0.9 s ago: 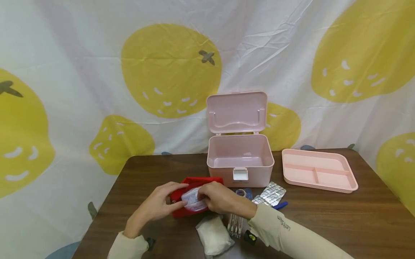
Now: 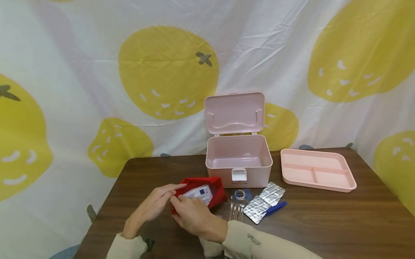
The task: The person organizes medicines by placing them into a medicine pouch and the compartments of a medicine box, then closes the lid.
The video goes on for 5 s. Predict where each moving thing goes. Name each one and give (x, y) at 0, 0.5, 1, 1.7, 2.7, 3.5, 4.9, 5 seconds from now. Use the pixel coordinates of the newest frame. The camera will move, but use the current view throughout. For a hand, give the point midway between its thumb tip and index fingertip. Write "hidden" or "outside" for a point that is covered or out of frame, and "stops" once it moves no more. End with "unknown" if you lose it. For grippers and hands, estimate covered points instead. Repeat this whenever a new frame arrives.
left hand: (184, 185) (180, 190) (178, 192) (180, 191) (184, 188) (185, 190) (189, 194) (189, 194)
right hand: (177, 205) (182, 198) (181, 195) (182, 197) (183, 198) (184, 198) (203, 191) (204, 192)

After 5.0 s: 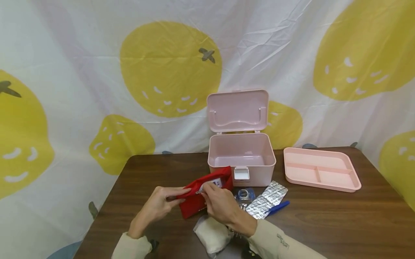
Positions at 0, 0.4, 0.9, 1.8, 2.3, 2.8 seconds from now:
red first aid pouch: (202, 192) (201, 193) (201, 192) (200, 195) (199, 195) (212, 184)
left hand: (191, 192) (189, 192) (188, 191) (186, 189) (180, 187) (193, 174)
right hand: (206, 190) (211, 189) (208, 190) (218, 186) (236, 180) (252, 173)

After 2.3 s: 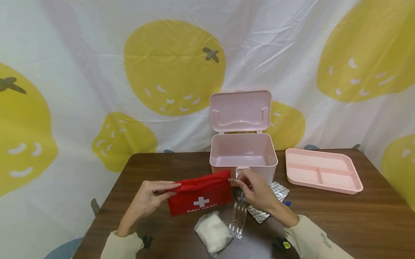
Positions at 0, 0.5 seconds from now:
red first aid pouch: (200, 194) (214, 183)
left hand: (182, 186) (195, 173)
right hand: (238, 180) (254, 173)

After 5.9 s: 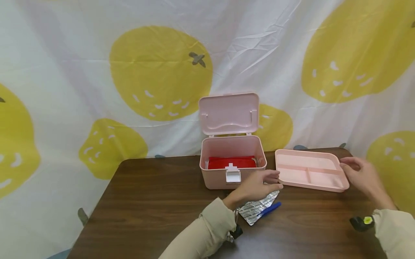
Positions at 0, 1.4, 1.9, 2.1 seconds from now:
pink divided tray: (311, 170) (314, 169) (318, 163) (314, 159)
left hand: (280, 177) (290, 172) (293, 162) (282, 156)
right hand: (334, 160) (342, 168) (342, 158) (339, 154)

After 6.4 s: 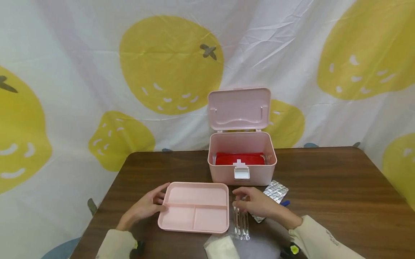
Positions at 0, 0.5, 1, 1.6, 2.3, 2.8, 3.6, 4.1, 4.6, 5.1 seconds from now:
white gauze packet: (222, 249) (222, 249) (221, 252) (223, 250) (238, 246) (243, 223) (219, 199) (215, 209) (214, 213) (215, 214)
left hand: (174, 192) (177, 191) (179, 191) (181, 188) stops
right hand: (233, 195) (243, 239) (237, 248) (238, 249) (242, 236) (244, 208) (220, 195) (215, 207) (214, 215) (215, 218)

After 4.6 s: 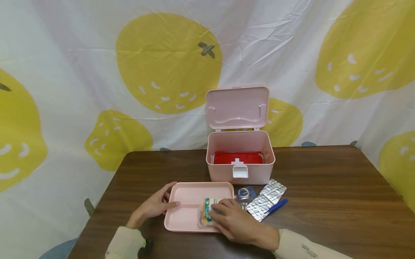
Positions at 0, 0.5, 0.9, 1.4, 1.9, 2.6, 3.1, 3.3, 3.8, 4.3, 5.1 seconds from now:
blue plastic tweezers: (278, 206) (278, 206) (278, 206) (278, 206) (278, 206) (278, 208) (275, 215) (278, 212) (234, 202) (208, 192) (206, 200)
right hand: (213, 215) (213, 217) (228, 204) (262, 190) (274, 202) (273, 206) (277, 207) (274, 203) (234, 195) (210, 188) (210, 195)

